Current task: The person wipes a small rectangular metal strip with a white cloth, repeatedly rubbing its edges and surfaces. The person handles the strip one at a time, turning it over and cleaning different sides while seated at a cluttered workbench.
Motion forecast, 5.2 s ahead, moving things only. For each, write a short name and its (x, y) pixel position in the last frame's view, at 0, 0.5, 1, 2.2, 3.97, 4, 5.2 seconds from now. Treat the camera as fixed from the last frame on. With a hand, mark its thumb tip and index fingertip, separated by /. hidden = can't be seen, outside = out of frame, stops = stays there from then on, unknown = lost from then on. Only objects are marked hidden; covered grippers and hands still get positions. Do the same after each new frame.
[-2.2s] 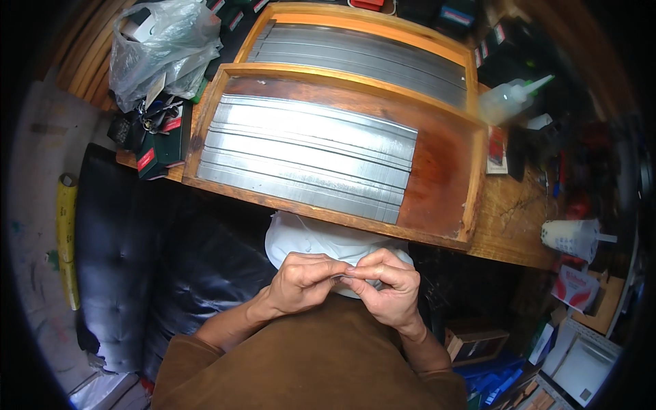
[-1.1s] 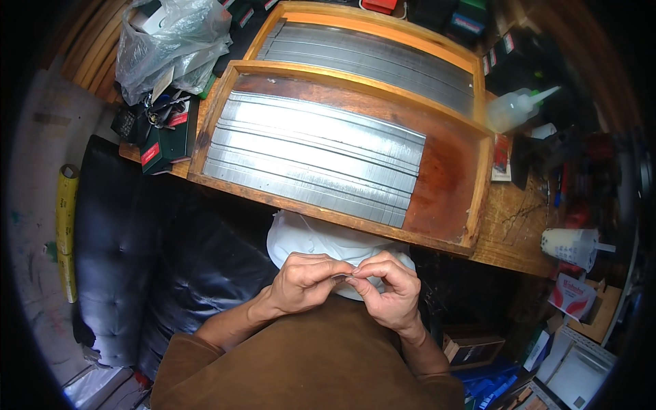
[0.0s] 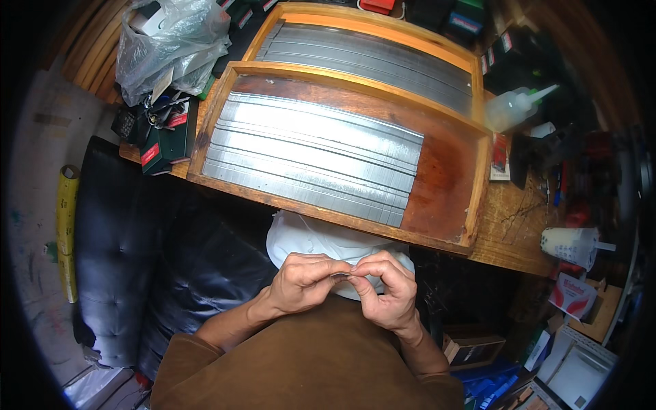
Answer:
gray ribbed metal strip bundle: (342, 275) (342, 275) (334, 269) (349, 276) (347, 280) (347, 280) (356, 270)
left hand: (340, 277)/(351, 268) (339, 277)/(351, 268) (344, 273)/(350, 265) (352, 279)/(360, 269) (348, 284)/(357, 273) (348, 284)/(357, 273) (372, 255)/(371, 254)
right hand: (350, 277)/(356, 273) (349, 276)/(357, 273) (460, 269)/(463, 266) (360, 277)/(366, 273) (352, 283)/(360, 276) (353, 283)/(360, 277) (339, 313)/(338, 304)

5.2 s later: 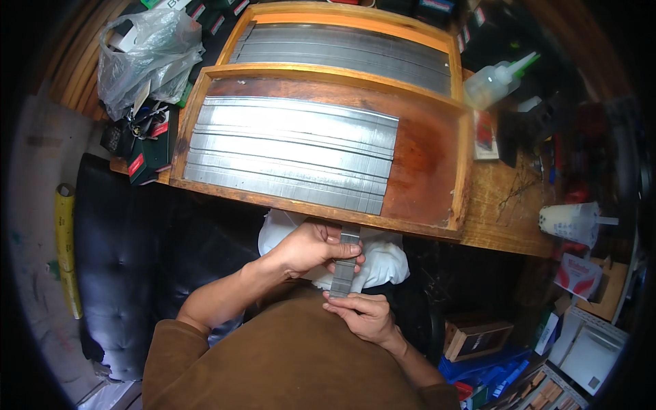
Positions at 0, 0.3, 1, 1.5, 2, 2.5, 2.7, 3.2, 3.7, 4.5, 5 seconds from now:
gray ribbed metal strip bundle: (345, 263) (344, 264) (346, 265) (346, 265) (326, 274) (325, 274) (325, 271) (327, 271) (325, 273) (330, 275) (330, 277)
left hand: (360, 246)/(359, 247) (358, 247)/(358, 249) (356, 244)/(354, 252) (359, 251)/(358, 253) (327, 274)/(341, 266) (324, 272)/(339, 264) (324, 272)/(338, 264) (322, 273)/(338, 264) (325, 274)/(338, 264) stops
right hand: (332, 309)/(330, 300) (329, 308)/(327, 300) (329, 307)/(329, 299) (334, 310)/(338, 301) (328, 277)/(328, 264) (325, 276)/(326, 266) (325, 275)/(325, 264) (328, 276)/(327, 262) (325, 276)/(327, 265) stops

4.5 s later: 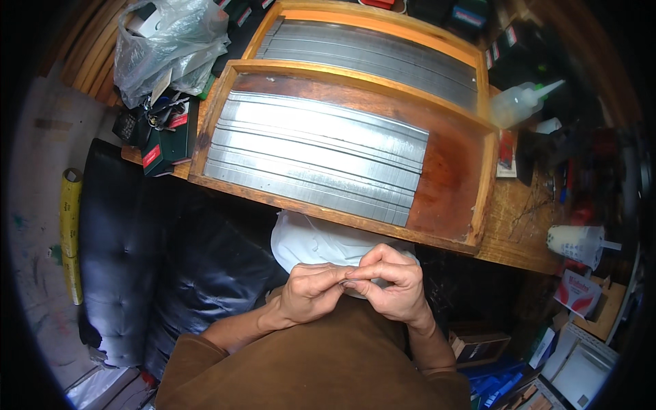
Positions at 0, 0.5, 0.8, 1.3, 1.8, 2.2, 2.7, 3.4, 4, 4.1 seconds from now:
gray ribbed metal strip bundle: (347, 281) (348, 283) (347, 283) (355, 272) (352, 269) stops
right hand: (348, 283)/(349, 275) (348, 284)/(349, 276) (348, 284)/(349, 275) (352, 278)/(356, 264) (356, 272)/(361, 266) (357, 271)/(362, 265) (356, 270)/(362, 265) (357, 270)/(364, 263) (351, 273)/(355, 266) (351, 272)/(356, 266)

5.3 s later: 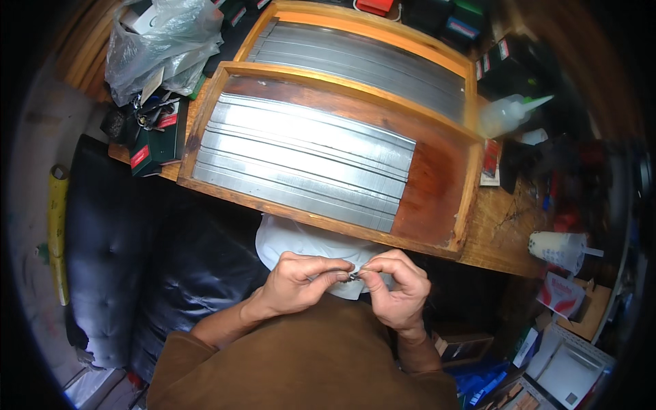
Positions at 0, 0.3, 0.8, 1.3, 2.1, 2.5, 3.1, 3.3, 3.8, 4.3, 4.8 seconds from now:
gray ribbed metal strip bundle: (346, 274) (343, 273) (341, 275) (342, 276) (339, 268) (334, 275) (343, 275) (341, 272) (343, 267) (342, 272) (340, 290)
left hand: (341, 275)/(348, 264) (345, 278)/(352, 270) (344, 282)/(352, 273) (346, 281)/(353, 270) (346, 280)/(349, 273) (343, 262)/(346, 253) (355, 261)/(355, 258) (356, 254)/(355, 254) (350, 269)/(354, 264) (345, 283)/(341, 281) (340, 298)/(348, 291)
right hand: (360, 270)/(366, 267) (358, 272)/(361, 269) (348, 274)/(353, 271) (351, 274)/(357, 272) (345, 269)/(349, 259) (348, 304)/(355, 286) (331, 320)/(332, 310) (326, 313)/(329, 306) (327, 312)/(331, 304) (330, 312)/(336, 305) (343, 302)/(350, 285)

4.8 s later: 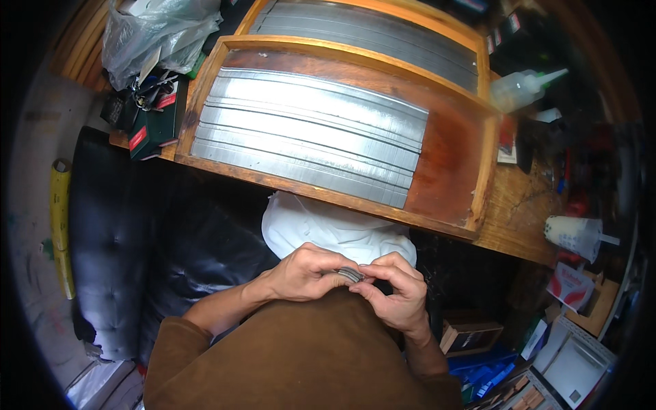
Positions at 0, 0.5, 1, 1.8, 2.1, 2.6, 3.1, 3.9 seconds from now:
left hand: (349, 283)/(358, 274) (348, 287)/(355, 277) (346, 286)/(353, 278) (346, 270)/(358, 261) (343, 265)/(359, 260) (347, 276)/(362, 265) (343, 268)/(360, 262) (353, 250)/(356, 248)
right hand: (352, 287)/(360, 268) (347, 290)/(357, 269) (345, 290)/(353, 269) (348, 278)/(356, 254) (345, 275)/(348, 260) (345, 277)/(348, 264) (345, 271)/(346, 258) (350, 240)/(348, 234)

